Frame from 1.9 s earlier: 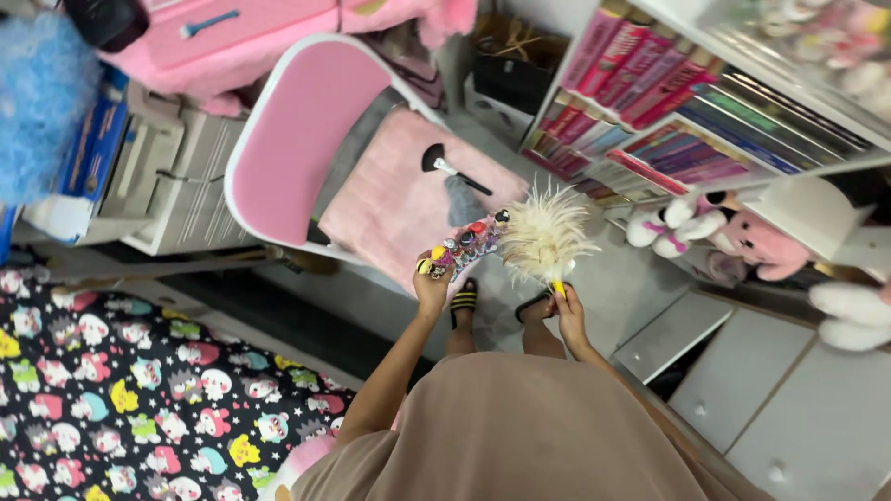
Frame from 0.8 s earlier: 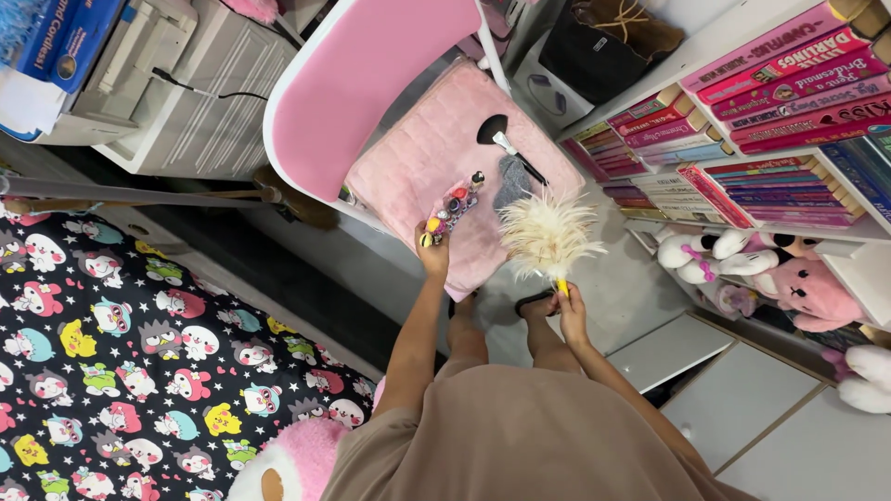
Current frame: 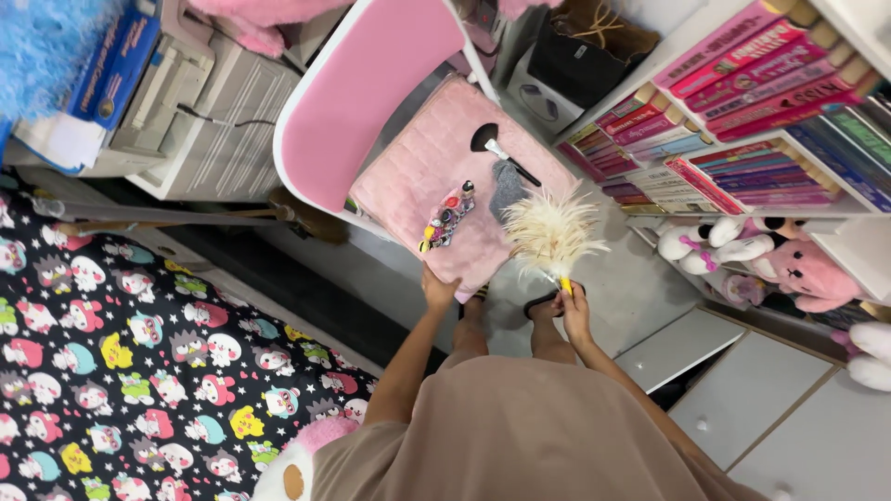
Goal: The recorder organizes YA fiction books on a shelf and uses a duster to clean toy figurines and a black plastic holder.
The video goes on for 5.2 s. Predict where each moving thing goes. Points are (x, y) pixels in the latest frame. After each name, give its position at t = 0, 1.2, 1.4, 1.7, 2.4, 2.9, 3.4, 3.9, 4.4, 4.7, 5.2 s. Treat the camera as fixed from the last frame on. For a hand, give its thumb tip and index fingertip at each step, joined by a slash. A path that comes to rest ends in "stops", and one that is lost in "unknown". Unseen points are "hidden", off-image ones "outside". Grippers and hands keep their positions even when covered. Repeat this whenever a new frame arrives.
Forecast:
cream feather duster with yellow handle: (551, 235) (780, 218) outside (838, 213) (867, 256) (873, 256) outside outside outside (872, 240) outside
curved black plastic holder: hidden hidden hidden hidden hidden hidden hidden hidden (835, 213) (883, 197) outside
left hand: (465, 274)/(419, 250) (738, 262)/(758, 222) (784, 230)/(809, 191) (868, 169)/outside outside outside (877, 197)/outside (807, 239)/(834, 216) (835, 223)/(829, 206) (834, 230)/(836, 212) (858, 233)/(857, 215)
right hand: (564, 286)/(560, 279) (808, 271)/(808, 254) outside (869, 252)/(870, 231) (851, 319)/(853, 307) (873, 323)/(871, 308) outside outside outside outside outside

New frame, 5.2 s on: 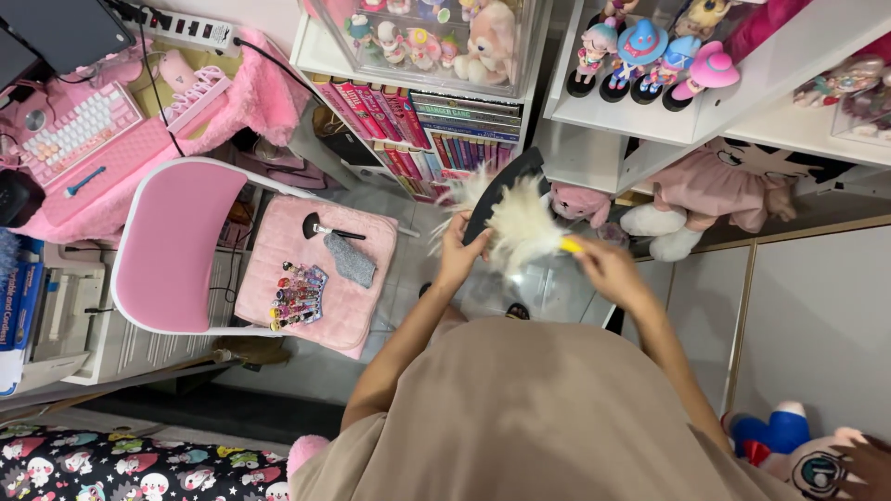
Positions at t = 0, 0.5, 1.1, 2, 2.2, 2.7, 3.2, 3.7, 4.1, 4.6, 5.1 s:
cream feather duster with yellow handle: (518, 223) (564, 189) (560, 186) (510, 215) (488, 235) (489, 235) (599, 167) (574, 164) (539, 212) (555, 164) hidden
curved black plastic holder: (498, 192) (473, 191) (487, 187) (449, 192) (441, 175) (452, 177) (467, 244) (456, 248) (459, 249) stops
left hand: (490, 230)/(482, 218) (466, 224)/(459, 214) (478, 227)/(466, 214) (440, 221)/(454, 212) (449, 225)/(473, 219) (480, 245)/(484, 262) (462, 279)/(468, 278) (454, 282)/(461, 278) (458, 268)/(459, 286) stops
right hand: (576, 256)/(568, 236) (603, 250)/(597, 229) (606, 236)/(613, 219) (551, 254)/(545, 238) (541, 256)/(534, 248) (557, 256)/(553, 243) (613, 200)/(605, 202) (603, 177)/(609, 161) (583, 211)/(571, 201) (572, 167)/(573, 156) (568, 159)/(571, 159)

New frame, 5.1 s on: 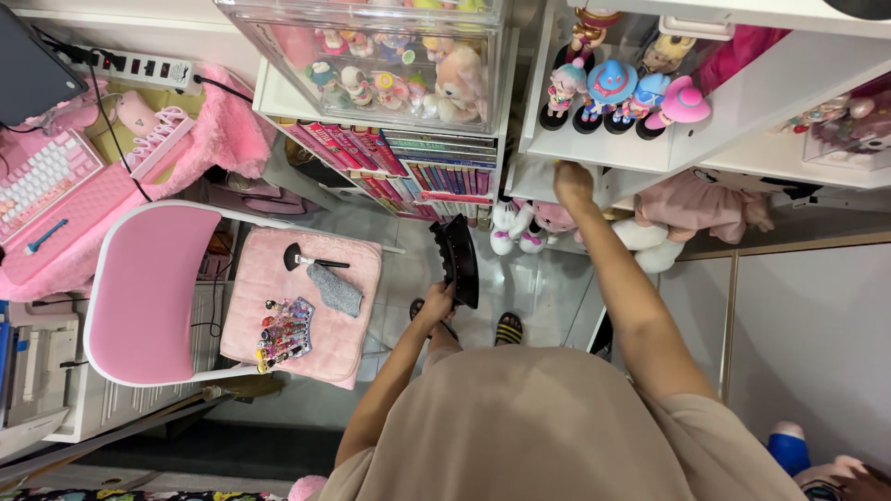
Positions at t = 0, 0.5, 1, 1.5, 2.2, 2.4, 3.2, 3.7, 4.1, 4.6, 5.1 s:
cream feather duster with yellow handle: hidden hidden hidden (550, 178) (558, 179) (519, 186) (519, 190) (559, 187) (550, 173) (537, 174) (552, 170)
left hand: (455, 277)/(457, 296) (460, 275)/(460, 291) (463, 272)/(463, 287) (460, 269)/(466, 278) (460, 266)/(467, 277) (462, 266)/(470, 278) (465, 266)/(471, 277) (465, 263)/(468, 275) (466, 261)/(470, 274) (463, 262)/(468, 273) (457, 263)/(462, 274)
right hand: (559, 167)/(561, 167) (595, 182)/(598, 172) (576, 179)/(577, 183) (569, 178)/(574, 168) (577, 179)/(580, 174) (545, 203)/(544, 201) (548, 197)/(548, 185) (563, 223)/(567, 215) (574, 186)/(578, 168) (567, 190)/(566, 187) (566, 186)/(577, 158)

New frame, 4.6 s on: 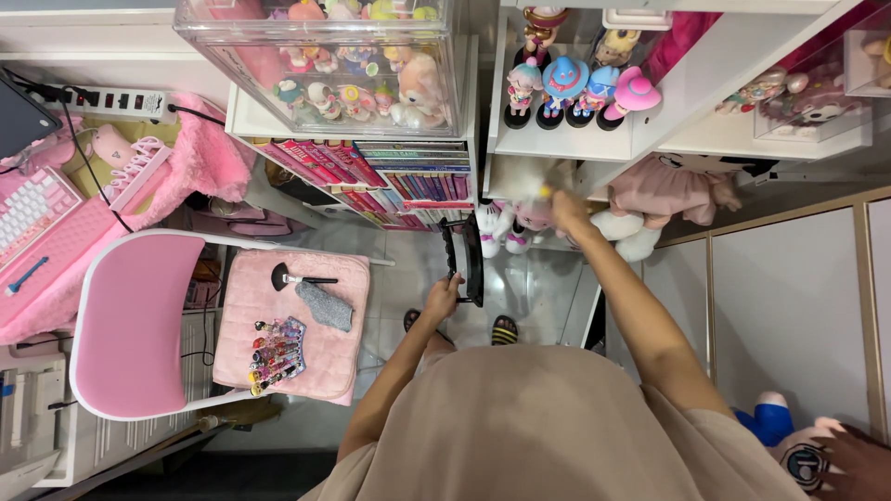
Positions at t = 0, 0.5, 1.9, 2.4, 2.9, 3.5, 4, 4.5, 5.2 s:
cream feather duster with yellow handle: (526, 178) (540, 174) (538, 148) stops
curved black plastic holder: (465, 260) (459, 260) (435, 274) (342, 313) (253, 332) (220, 329) (201, 280) (216, 236) (234, 210)
black fan makeup brush: (301, 278) (301, 278) (301, 278) (301, 278) (302, 265) (305, 246) (283, 219) (298, 229) (324, 198)
left hand: (459, 271)/(465, 281) (453, 272)/(459, 283) (420, 290)/(415, 295) (340, 349)/(330, 340) (258, 366)/(244, 356) (231, 365)/(209, 354) (208, 327)/(182, 307) (225, 288)/(192, 265) (237, 270)/(208, 239)
right hand: (556, 192)/(555, 190) (556, 188)/(564, 160) (435, 283)/(432, 272) (349, 309)/(344, 306) (336, 271)/(331, 260) (323, 252)/(315, 244) (301, 229)/(301, 224) (307, 232)/(303, 223) (321, 209)/(321, 198)

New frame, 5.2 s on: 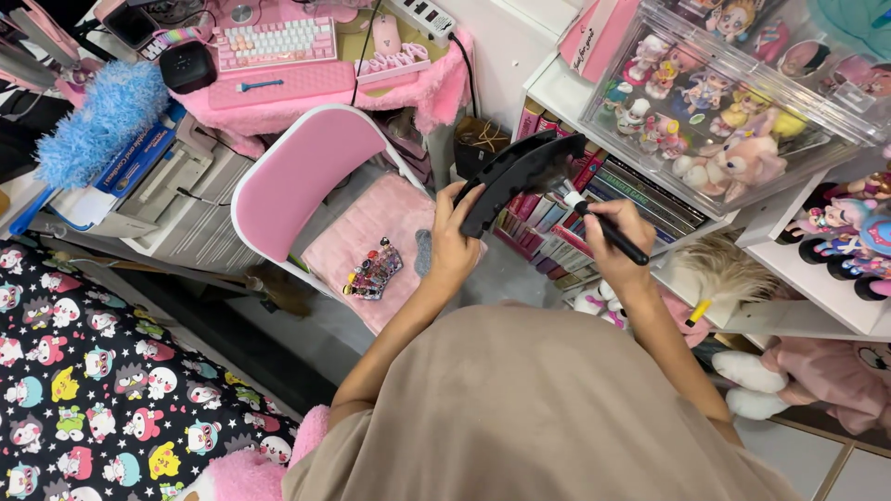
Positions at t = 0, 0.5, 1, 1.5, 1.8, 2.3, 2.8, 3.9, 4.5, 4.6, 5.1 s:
curved black plastic holder: (518, 177) (519, 177) (518, 175) (514, 169) (517, 168) (519, 166) (517, 165) (391, 236) (354, 276) (356, 271) (361, 273)
black fan makeup brush: (590, 216) (567, 229) (566, 218) (579, 207) (579, 213) (596, 200) (554, 234) (482, 232) (441, 234) (442, 234) (435, 244)
left hand: (470, 223)/(481, 186) (472, 219)/(481, 184) (472, 221)/(482, 183) (470, 214)/(479, 178) (470, 216)/(480, 179) (474, 216)/(481, 178) (472, 217)/(482, 179) (382, 278)/(371, 256) (353, 316)/(339, 298) (355, 311)/(341, 293) (361, 310)/(348, 293)
right hand: (580, 222)/(587, 214) (570, 235)/(576, 221) (570, 228)/(572, 214) (594, 215)/(595, 205) (596, 221)/(593, 211) (598, 218)/(605, 205) (563, 239)/(570, 223) (500, 234)/(494, 228) (456, 265)/(452, 249) (459, 272)/(451, 254) (436, 266)/(424, 263)

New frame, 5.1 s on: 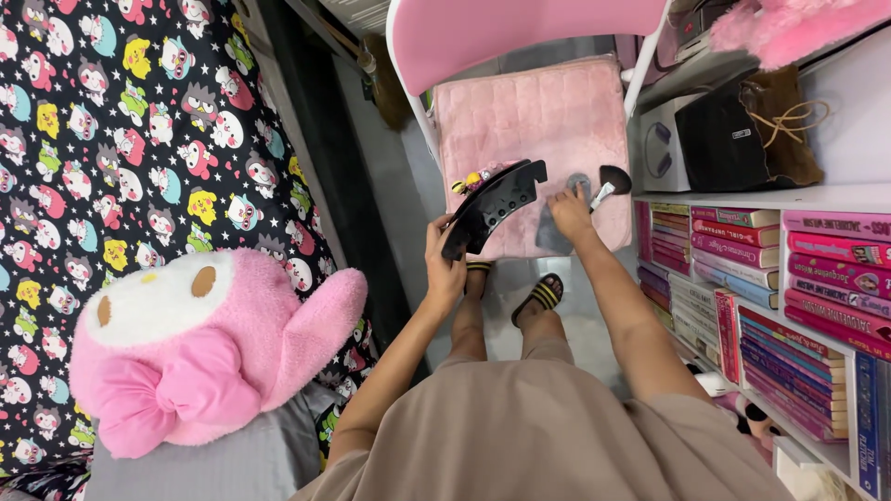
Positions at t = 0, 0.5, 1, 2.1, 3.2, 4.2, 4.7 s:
curved black plastic holder: (491, 205) (528, 201) (710, 269) (853, 413) (857, 412) (844, 398) (845, 401)
gray cleaning cloth: (560, 223) (653, 284) outside outside outside outside outside
left hand: (462, 243)/(462, 218) (485, 240)/(491, 220) (607, 293)/(633, 275) (682, 390)/(759, 389) (678, 382)/(769, 381) (670, 378)/(755, 375) (683, 380)/(756, 379)
right hand: (555, 209)/(547, 196) (669, 274)/(671, 237) (723, 405)/(727, 406) (686, 381)/(690, 390) (746, 392)/(763, 398) (855, 414)/(858, 390) (737, 387)/(756, 382)

